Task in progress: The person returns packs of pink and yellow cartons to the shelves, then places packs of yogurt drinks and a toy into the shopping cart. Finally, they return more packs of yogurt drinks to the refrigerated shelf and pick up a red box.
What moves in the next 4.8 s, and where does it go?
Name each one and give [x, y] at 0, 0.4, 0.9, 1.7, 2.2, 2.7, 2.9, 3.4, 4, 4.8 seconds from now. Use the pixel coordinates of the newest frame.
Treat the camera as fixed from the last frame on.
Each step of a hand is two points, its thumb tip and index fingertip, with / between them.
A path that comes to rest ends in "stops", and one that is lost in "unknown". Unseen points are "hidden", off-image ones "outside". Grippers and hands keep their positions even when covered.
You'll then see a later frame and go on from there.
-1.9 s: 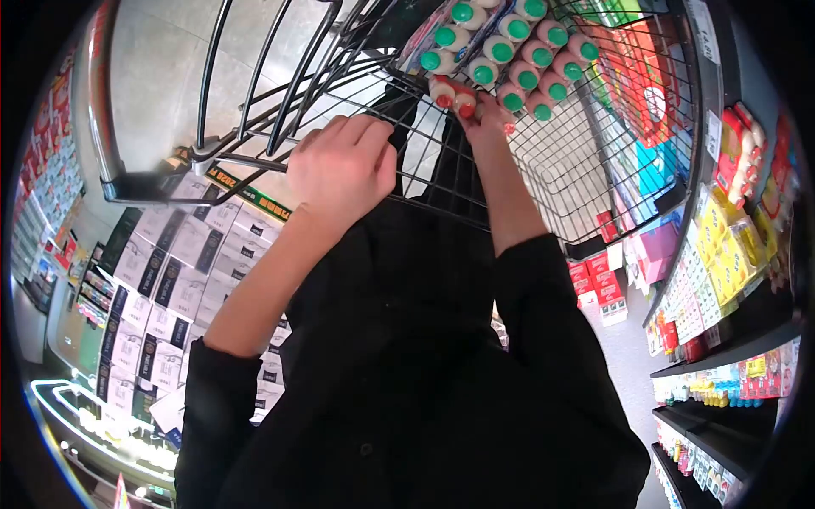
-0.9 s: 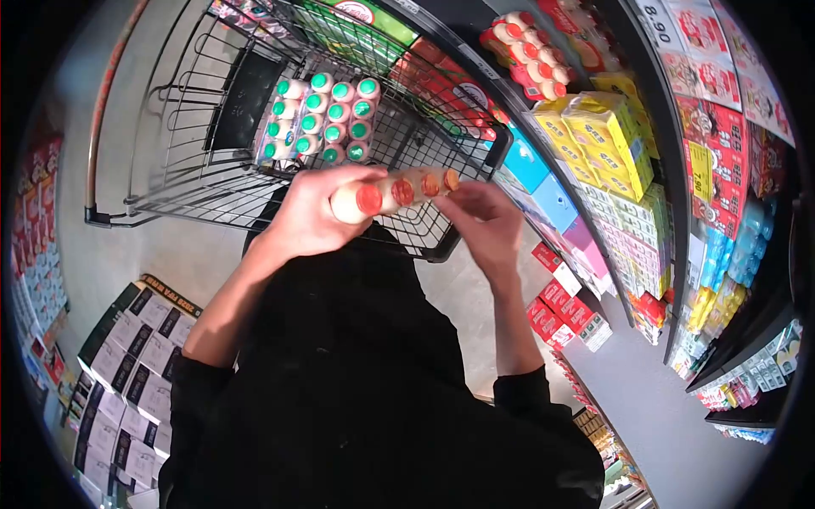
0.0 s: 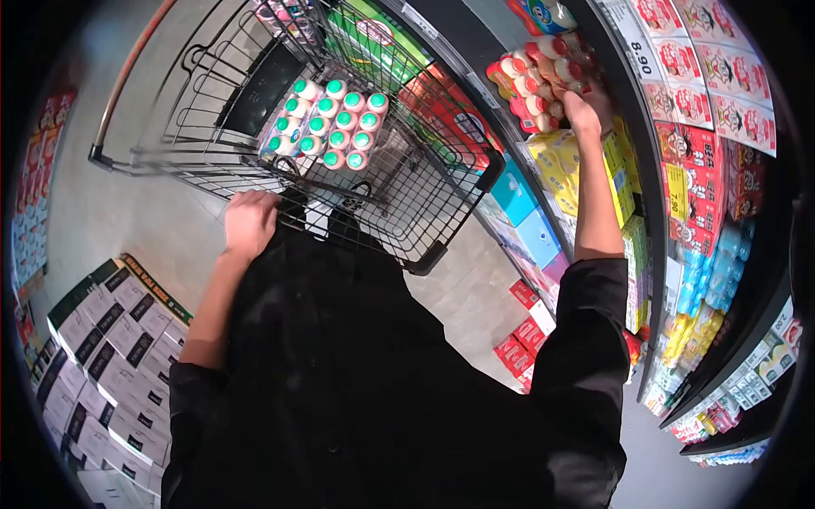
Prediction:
black wire shopping cart: [334, 137] [334, 137] [334, 137] [323, 134] [319, 122] [299, 129] [301, 129] [290, 126] [284, 127] [267, 125]
left hand: [273, 209]/[276, 196] [281, 207]/[281, 202] [281, 206]/[283, 199] [273, 195]/[278, 190] [185, 105]/[176, 81] [185, 126]/[184, 115] [185, 126]/[184, 116] [184, 124]/[183, 115] [177, 137]/[175, 130] [157, 129]/[156, 121]
right hand: [554, 89]/[575, 79] [558, 87]/[576, 77] [556, 87]/[571, 81] [395, 245]/[395, 245] [405, 247]/[411, 241] [359, 243]/[366, 249] [358, 243]/[364, 249] [351, 246]/[356, 246] [352, 246]/[358, 245] [327, 232]/[333, 231]

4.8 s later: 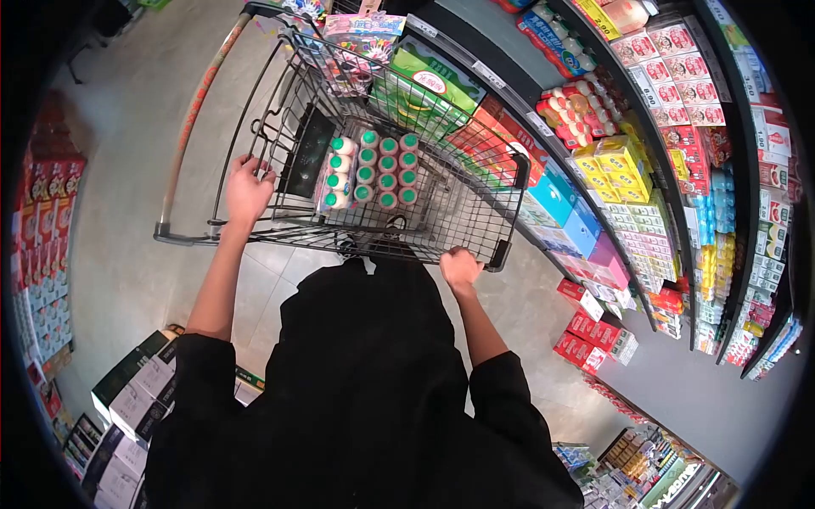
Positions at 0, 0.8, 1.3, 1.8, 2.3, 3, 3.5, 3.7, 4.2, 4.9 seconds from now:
pink yogurt drink pack with green caps: [407, 169] [407, 169] [407, 169] [407, 169] [407, 169] [407, 169] [415, 166] [409, 168] [421, 174] [453, 173]
left hand: [269, 174]/[264, 167] [277, 196]/[285, 173] [173, 133]/[175, 156] [172, 137]/[188, 156] [171, 139]/[186, 157] [173, 140]/[187, 157] [169, 142]/[184, 157] [164, 146]/[180, 160] [149, 154]/[166, 168] [158, 153]/[173, 165]
right hand: [448, 258]/[448, 257] [500, 239]/[509, 233] [487, 257]/[485, 260] [489, 253]/[489, 259] [490, 254]/[490, 259] [494, 254]/[502, 256] [419, 193]/[431, 181] [400, 189]/[421, 178] [421, 182]/[429, 175] [459, 185]/[471, 183]

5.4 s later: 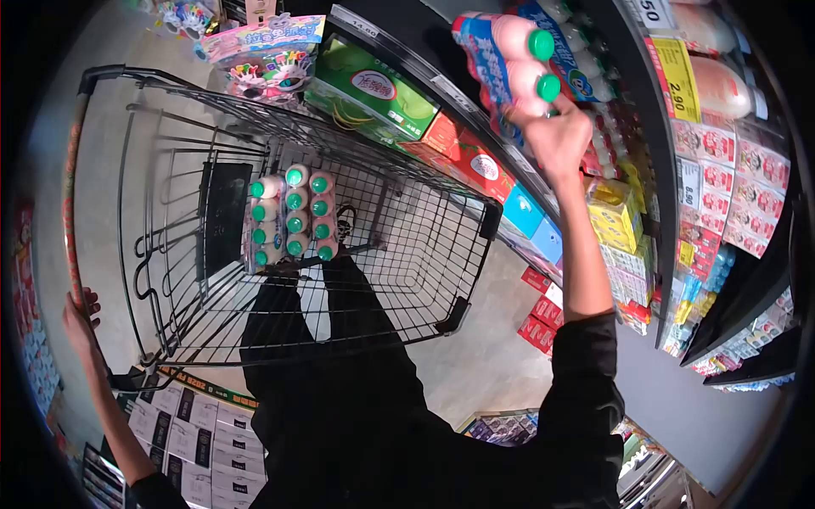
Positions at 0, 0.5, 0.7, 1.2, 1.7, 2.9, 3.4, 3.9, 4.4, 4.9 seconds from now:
pink yogurt drink pack with green caps: [322, 216] [322, 216] [322, 216] [322, 216] [322, 216] [330, 211] [350, 218] [477, 133] [490, 82] [491, 88]
right hand: [510, 108]/[538, 98] [522, 91]/[532, 78] [517, 90]/[536, 71] [515, 86]/[531, 80] [513, 96]/[537, 82] [314, 217]/[334, 197] [342, 225]/[357, 224] [487, 167]/[501, 138] [500, 107]/[512, 80] [513, 100]/[516, 81]

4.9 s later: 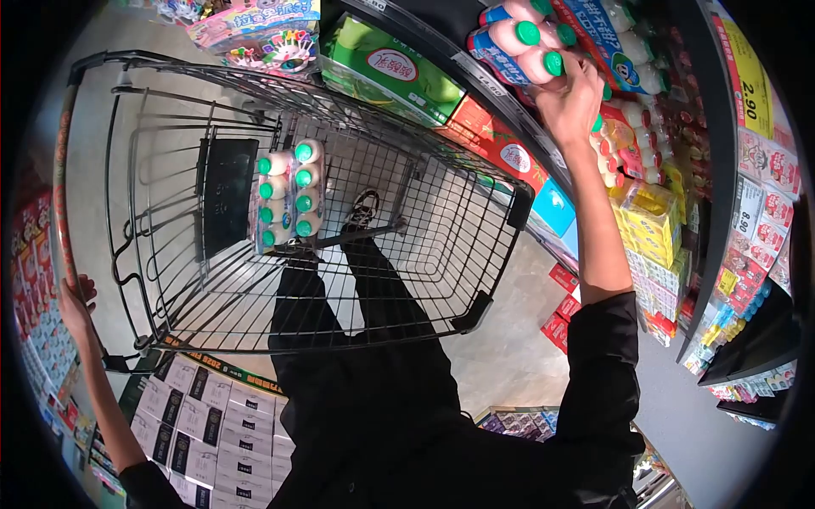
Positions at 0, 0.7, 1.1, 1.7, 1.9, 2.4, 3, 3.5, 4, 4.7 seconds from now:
black wire shopping cart: [312, 206] [312, 206] [298, 216] [283, 223] [284, 219] [286, 211] [284, 198] [270, 194] [270, 194] [266, 204]
white yogurt drink pack with green caps: [307, 190] [307, 190] [306, 190] [343, 195] [360, 225] [448, 10] outside outside outside outside
white yogurt drink pack with green caps: [273, 200] [273, 200] [273, 200] [273, 200] [273, 200] [273, 200] [273, 200] [273, 200] [273, 200] [295, 189]
left hand: [65, 279]/[82, 277] [64, 278]/[82, 277] [66, 279]/[86, 276] [66, 271]/[87, 269] [62, 265]/[84, 266] [62, 262]/[85, 268] [64, 259]/[83, 265] stops
right hand: [550, 76]/[554, 54] [497, 74]/[516, 37] [297, 198]/[320, 169] [337, 198]/[349, 183] [363, 245]/[367, 216] outside outside outside [265, 189]/[269, 165] [280, 189]/[300, 175]

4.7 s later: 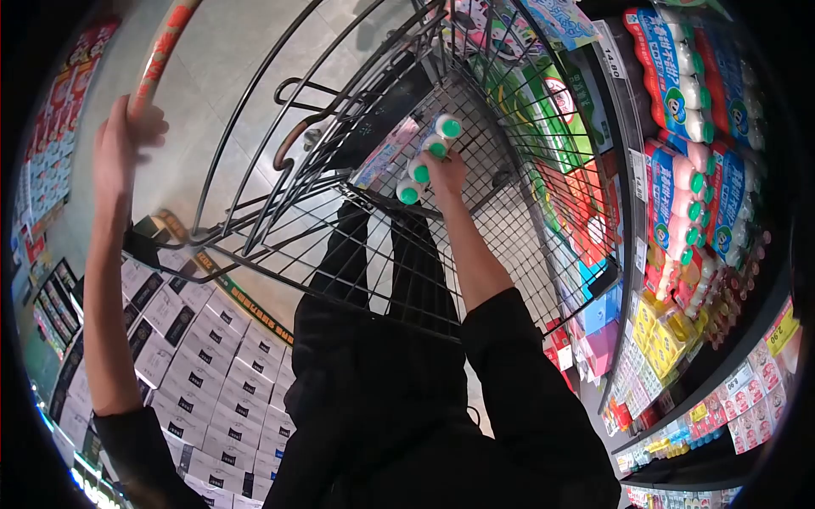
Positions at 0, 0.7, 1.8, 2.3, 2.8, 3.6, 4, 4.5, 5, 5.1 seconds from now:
black wire shopping cart: [414, 165] [434, 166] [435, 152] [438, 162] stops
white yogurt drink pack with green caps: [428, 159] [469, 191] [658, 65] [661, 64] [669, 84] stops
packaged toy party glasses: [386, 155] [386, 155] [386, 155] [386, 155] [386, 155] [384, 176] [410, 349] [398, 480] [407, 424] [420, 422]
left hand: [129, 97]/[155, 113] [127, 106]/[153, 125] [127, 98]/[153, 120] [125, 99]/[151, 119] [122, 101]/[150, 118] [132, 85]/[159, 105] [115, 114]/[128, 89] [383, 479]/[423, 441] [378, 425]/[406, 385] [392, 420]/[420, 374]
right hand: [420, 153]/[438, 149] [472, 211]/[495, 204] [661, 91]/[687, 79] [659, 85]/[700, 74] [455, 150]/[467, 131] [417, 166]/[424, 160] [506, 349]/[519, 334] [511, 463]/[523, 434] [433, 420]/[452, 389] [446, 409]/[459, 382]

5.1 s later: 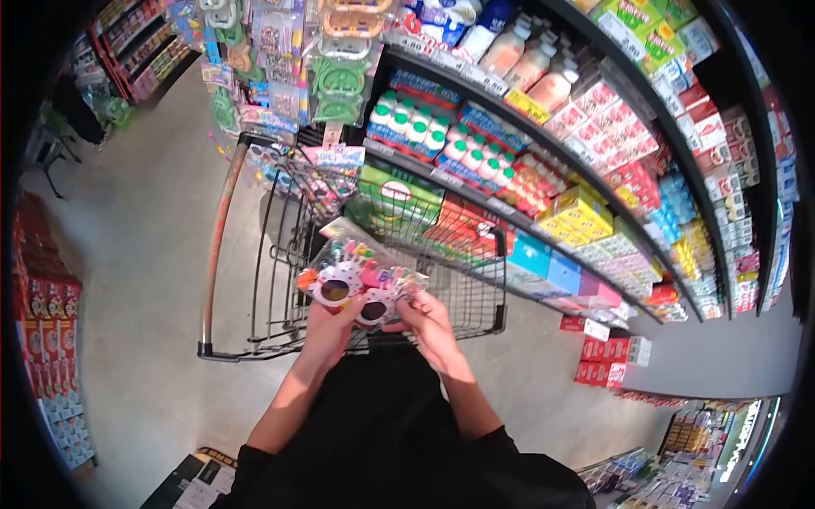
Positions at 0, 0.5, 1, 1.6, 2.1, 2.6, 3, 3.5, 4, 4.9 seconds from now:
black wire shopping cart: [363, 261] [363, 261] [363, 261] [363, 261] [364, 268] [366, 291] [373, 324] [401, 356] [433, 380] [489, 366]
packaged toy party glasses: [363, 280] [444, 138] [427, 110] [418, 110] [434, 100] [434, 100] [434, 100] [434, 100] [434, 100] hidden
left hand: [362, 299]/[358, 276] [332, 336]/[330, 327] [332, 337]/[332, 328] [332, 338]/[333, 331] [338, 338]/[335, 337] [340, 361]/[335, 361] [344, 395]/[338, 397] [361, 426]/[356, 422] [396, 446]/[388, 441] [474, 428]/[468, 427]
right hand: [400, 305]/[393, 290] [467, 163]/[467, 163] [450, 109]/[447, 108] [444, 110]/[446, 110] [448, 313]/[454, 312] [456, 350]/[456, 350] [454, 384]/[460, 383] [463, 421]/[466, 419] [486, 440]/[485, 439] [538, 416]/[537, 415]

